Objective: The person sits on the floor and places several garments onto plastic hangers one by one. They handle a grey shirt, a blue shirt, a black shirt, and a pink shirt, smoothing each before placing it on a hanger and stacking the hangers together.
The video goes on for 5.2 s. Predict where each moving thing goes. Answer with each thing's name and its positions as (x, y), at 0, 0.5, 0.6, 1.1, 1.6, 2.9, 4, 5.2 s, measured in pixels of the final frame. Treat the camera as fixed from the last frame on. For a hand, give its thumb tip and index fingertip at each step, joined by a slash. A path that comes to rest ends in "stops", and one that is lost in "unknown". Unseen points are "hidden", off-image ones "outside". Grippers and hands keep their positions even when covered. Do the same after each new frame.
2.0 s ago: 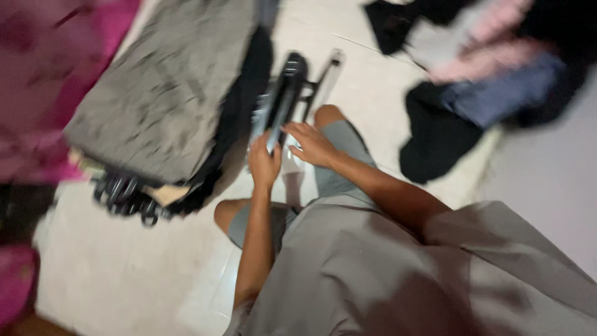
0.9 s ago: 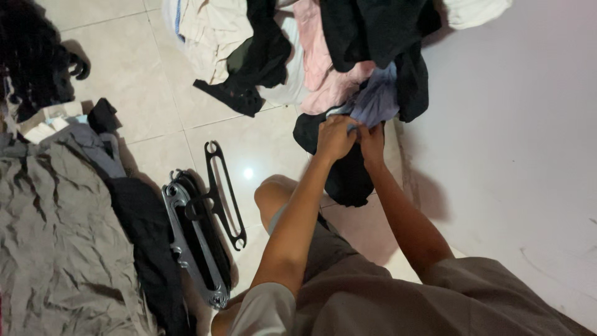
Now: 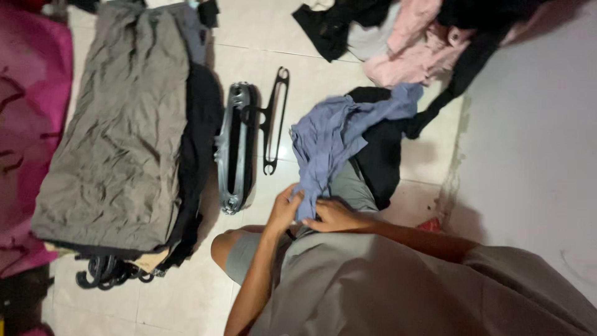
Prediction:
blue trousers: (334, 135) (317, 165) (328, 165) (329, 165) (335, 155) (247, 235) (235, 250) (227, 242)
left hand: (302, 191)/(306, 185) (311, 205)/(312, 193) (324, 212)/(326, 198) (340, 217)/(346, 205) (343, 217)/(348, 206) (223, 267)/(216, 244) (215, 278)/(199, 274) (247, 289)/(233, 283)
right hand: (305, 224)/(306, 211) (364, 162)/(359, 169) (368, 130)/(371, 144) (342, 145)/(347, 131) (307, 174)/(303, 164) (244, 228)/(242, 220) (261, 210)/(264, 201) (268, 187)/(272, 178)

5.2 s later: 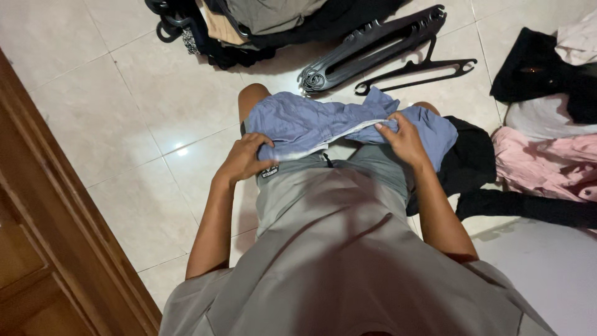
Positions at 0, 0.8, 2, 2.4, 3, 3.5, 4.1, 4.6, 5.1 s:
blue trousers: (331, 123) (342, 119) (394, 75) (393, 72) (414, 107) (347, 104) (332, 97) (316, 100) (316, 105)
black plastic hanger: (417, 73) (417, 73) (428, 75) (463, 44) (357, 80) (340, 92) (320, 104) (305, 102) (300, 108)
left hand: (275, 164)/(269, 147) (250, 131)/(254, 127) (320, 92)/(315, 86) (311, 77)/(307, 75) (303, 104)/(295, 98) (253, 92)/(251, 89) (248, 90)/(247, 81) (235, 81)/(222, 70) (234, 88)/(230, 82)
right hand: (378, 126)/(386, 126) (373, 143)/(379, 140) (436, 71)/(439, 68) (480, 43)/(481, 45) (369, 70)/(344, 92) (380, 77)/(366, 91) (356, 105)/(359, 115) (348, 112)/(352, 114) (338, 121)/(345, 122)

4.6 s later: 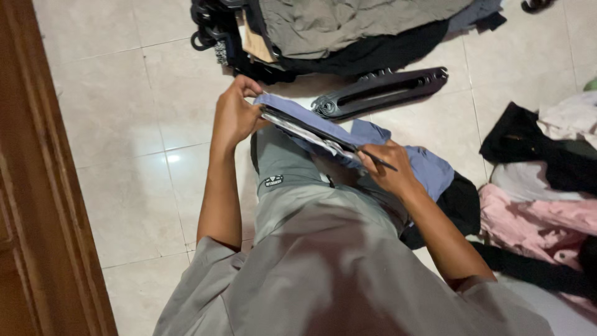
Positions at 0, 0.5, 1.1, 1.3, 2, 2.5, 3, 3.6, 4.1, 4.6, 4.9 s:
blue trousers: (336, 138) (333, 142) (332, 138) (335, 140) (340, 141) (342, 141) (318, 126) (312, 126) (315, 127) (315, 121) (316, 122)
black plastic hanger: (322, 136) (314, 140) (312, 138) (317, 148) (316, 147) (328, 139) (358, 129) (350, 121) stops
left hand: (266, 106)/(257, 93) (261, 110)/(259, 104) (262, 109)/(264, 101) (264, 127)/(271, 119) (259, 128)/(267, 120) (271, 112)/(273, 104) (287, 80)/(276, 81) (262, 76)/(268, 81) (266, 73)/(268, 80) (279, 71)/(276, 70) (298, 87)/(280, 74)
right hand: (361, 154)/(363, 156) (350, 160)/(355, 162) (349, 160)/(354, 161) (349, 161)/(353, 162) (345, 157)/(351, 161) (346, 147)/(349, 151) (369, 131)/(362, 145) (374, 127)/(366, 142) (374, 133)/(370, 147) (369, 129)/(369, 145) (371, 126)/(364, 141)

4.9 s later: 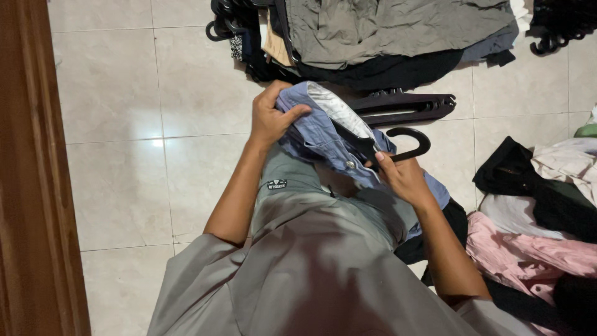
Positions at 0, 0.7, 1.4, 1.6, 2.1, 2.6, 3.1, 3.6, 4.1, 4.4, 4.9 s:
blue trousers: (325, 142) (342, 167) (345, 178) (347, 181) (348, 184) (351, 179) (350, 177) (353, 171) (358, 171) (357, 171) (360, 176)
black plastic hanger: (362, 147) (347, 145) (317, 155) (314, 164) (312, 154) (317, 154) (317, 156) (323, 161) (327, 161) (327, 160) (332, 161)
left hand: (313, 107)/(297, 91) (286, 138)/(285, 125) (281, 150)/(280, 127) (311, 137)/(306, 137) (301, 118)/(298, 121) (315, 126)/(309, 126) (319, 130)/(312, 128) (326, 138)/(320, 135) (325, 144)/(315, 142) (322, 140)/(313, 140) (330, 144)/(320, 145)
right hand: (378, 152)/(369, 165) (396, 174)/(410, 162) (379, 176)/(377, 167) (373, 181)/(376, 166) (369, 190)/(369, 187) (374, 180)/(383, 173) (378, 187)/(380, 182) (389, 188)/(387, 182) (396, 181)/(396, 174) stops

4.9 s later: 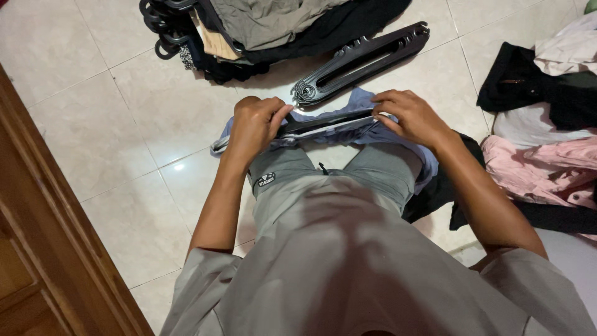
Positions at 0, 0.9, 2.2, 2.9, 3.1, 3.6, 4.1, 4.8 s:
blue trousers: (336, 131) (333, 134) (338, 127) (356, 116) (361, 103) (369, 97) outside (290, 1)
black plastic hanger: (300, 125) (298, 124) (284, 160) (266, 98) (261, 88) (313, 87) outside (219, 35)
left hand: (291, 109)/(283, 113) (298, 104)/(290, 103) (298, 162)/(300, 141) (282, 110)/(281, 92) (277, 100)/(276, 81) (325, 95)/(325, 81) outside (226, 11)/(220, 17)
right hand: (377, 120)/(375, 114) (356, 141)/(348, 130) (354, 92)/(365, 67) (409, 128)/(408, 121) (421, 126)/(423, 106) (389, 84)/(380, 72) outside outside

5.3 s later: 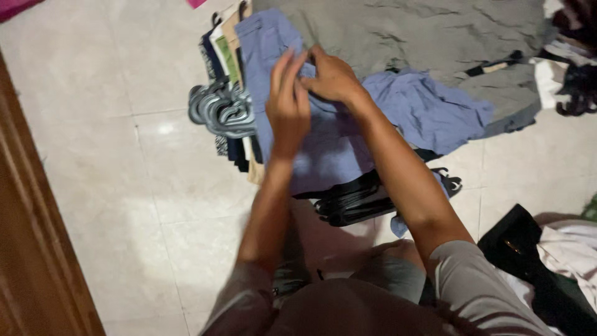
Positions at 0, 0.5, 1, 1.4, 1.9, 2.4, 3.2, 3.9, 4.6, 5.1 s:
blue trousers: (340, 126) (342, 127) (341, 116) (324, 106) (331, 93) (327, 59) (347, 52) (325, 50) (354, 62) (384, 65)
left hand: (296, 88)/(300, 63) (308, 67)/(314, 62) (311, 64)/(312, 46) (425, 93)/(435, 58) (418, 76)/(414, 73) (449, 8)/outside (439, 24)/outside (433, 78)/(433, 58) (438, 140)/(440, 132) (441, 117)/(447, 109)
right hand: (299, 81)/(307, 53) (398, 114)/(400, 111) (506, 95)/(519, 74) (482, 119)/(481, 105) (527, 128)/(533, 127) (514, 3)/(522, 3) outside (461, 147)/(458, 145) (464, 194)/(469, 192) unknown

